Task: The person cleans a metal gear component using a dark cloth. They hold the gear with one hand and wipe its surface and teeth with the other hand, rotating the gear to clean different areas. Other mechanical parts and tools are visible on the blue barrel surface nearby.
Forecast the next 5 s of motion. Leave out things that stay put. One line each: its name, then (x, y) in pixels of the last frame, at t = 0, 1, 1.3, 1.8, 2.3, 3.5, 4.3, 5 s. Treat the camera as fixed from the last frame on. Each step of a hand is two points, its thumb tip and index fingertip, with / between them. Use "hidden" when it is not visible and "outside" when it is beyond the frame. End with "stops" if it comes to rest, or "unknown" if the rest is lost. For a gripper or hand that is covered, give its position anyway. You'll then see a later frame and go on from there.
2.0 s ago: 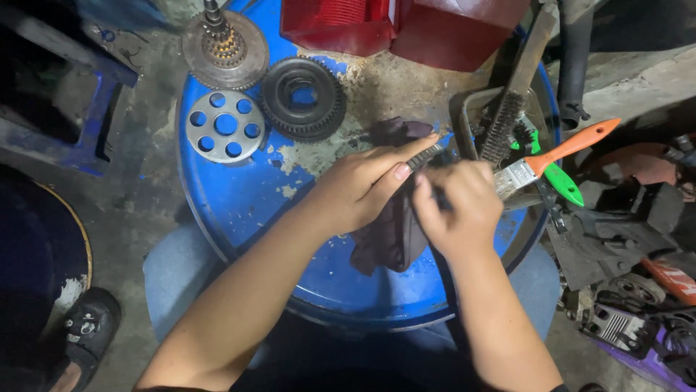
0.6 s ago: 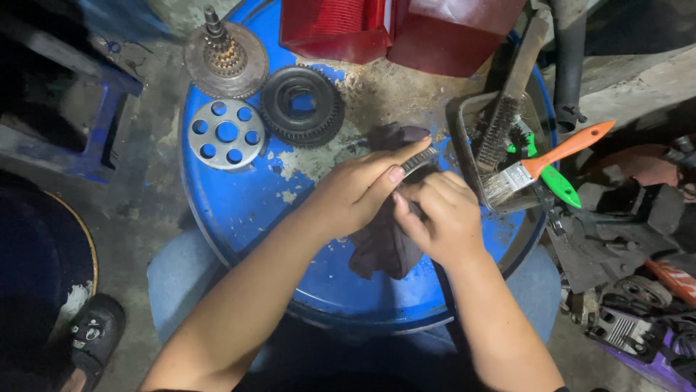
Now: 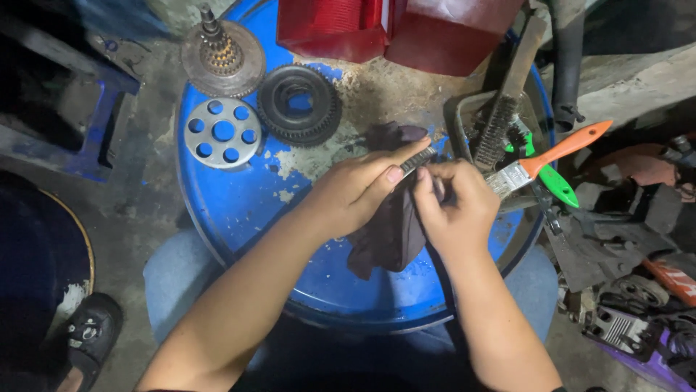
left hand: (396, 168)/(424, 145) (393, 170)/(424, 148) (393, 169)/(423, 145) (392, 170)/(422, 148) (393, 170)/(423, 147) (395, 168)/(421, 142) (392, 157)/(415, 134) (392, 158)/(420, 139)
right hand: (422, 171)/(426, 172) (409, 179)/(410, 184) (428, 167)/(429, 170) (419, 171)/(422, 174) (404, 181)/(407, 182) (425, 166)/(427, 172) (388, 200)/(405, 200) (425, 171)/(430, 169)

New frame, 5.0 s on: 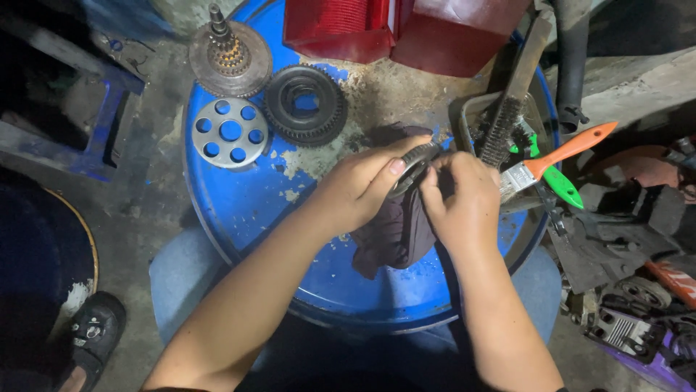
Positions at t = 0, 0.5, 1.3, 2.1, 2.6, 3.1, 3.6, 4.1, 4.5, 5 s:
right hand: (431, 171)/(435, 169) (431, 165)/(437, 168) (426, 170)/(423, 166) (398, 187)/(408, 174) (428, 168)/(431, 166) (427, 165)/(429, 167) (422, 170)/(420, 171) (411, 176)/(412, 173) (413, 172)/(415, 171) (423, 161)/(428, 162)

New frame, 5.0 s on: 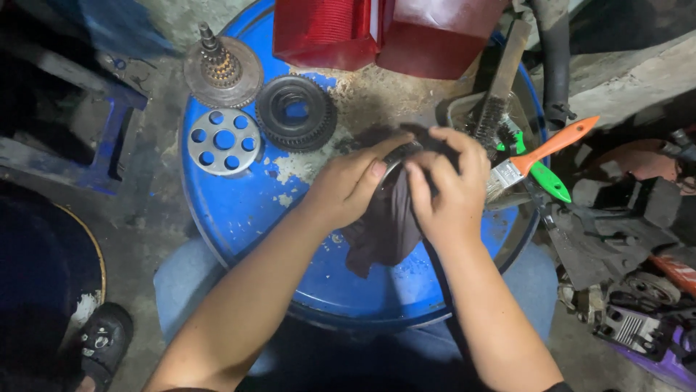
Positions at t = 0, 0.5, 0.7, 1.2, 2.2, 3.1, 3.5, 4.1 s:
right hand: (408, 160)/(412, 161) (414, 162)/(418, 162) (414, 164)/(416, 161) (416, 163)/(418, 162) (427, 159)/(426, 152) (421, 160)/(419, 154) (419, 160)/(419, 156) (400, 173)/(400, 170)

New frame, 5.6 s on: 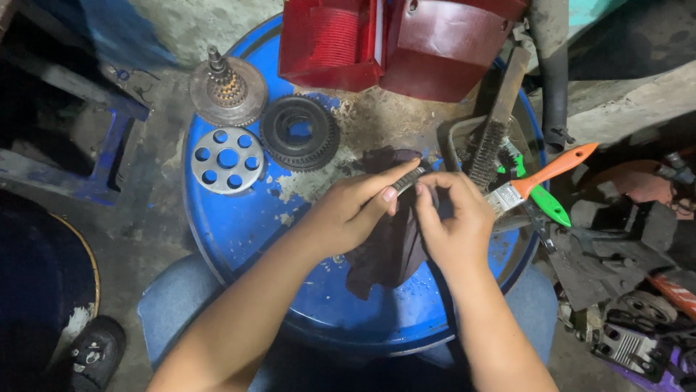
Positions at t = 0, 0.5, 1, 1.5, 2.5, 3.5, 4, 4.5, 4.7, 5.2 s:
right hand: (421, 185)/(420, 182) (421, 187)/(420, 185) (426, 183)/(428, 183) (429, 182)/(428, 187) (422, 178)/(427, 179) (392, 201)/(402, 199) (401, 198)/(406, 195) (391, 200)/(402, 194) (384, 207)/(392, 203) (405, 193)/(412, 193)

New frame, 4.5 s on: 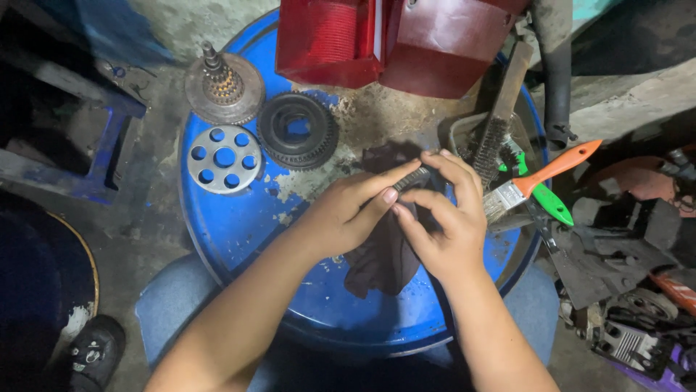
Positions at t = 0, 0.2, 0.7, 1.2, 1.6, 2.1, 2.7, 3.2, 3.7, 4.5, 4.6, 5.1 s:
right hand: (391, 199)/(402, 193) (383, 206)/(392, 201) (405, 191)/(411, 192) (400, 195)/(406, 193) (406, 190)/(414, 190) (396, 198)/(404, 196) (399, 193)/(406, 191) (403, 193)/(407, 190) (418, 185)/(424, 185) (410, 191)/(409, 186) (421, 183)/(419, 181) (387, 218)/(385, 214)

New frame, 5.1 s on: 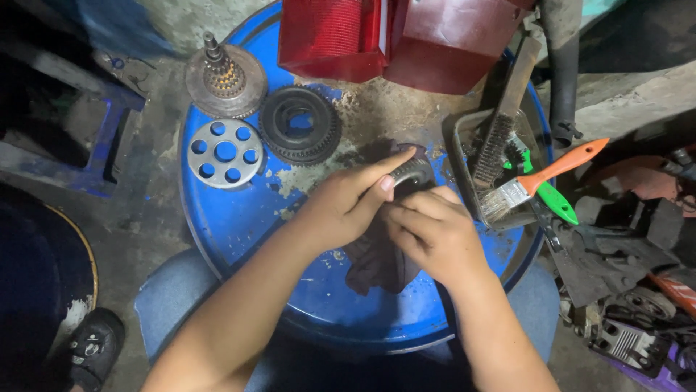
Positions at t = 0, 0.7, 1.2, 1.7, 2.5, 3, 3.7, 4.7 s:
left hand: (383, 182)/(411, 154) (380, 172)/(392, 155) (391, 185)/(413, 167) (393, 189)/(414, 166) (389, 185)/(406, 161) (388, 180)/(404, 156) (384, 181)/(412, 158) (388, 187)/(411, 164)
right hand: (388, 215)/(386, 212) (404, 210)/(412, 204) (430, 179)/(430, 181) (429, 178)/(433, 185) (421, 186)/(423, 184) (409, 208)/(414, 205) (397, 209)/(398, 202) (406, 200)/(405, 192)

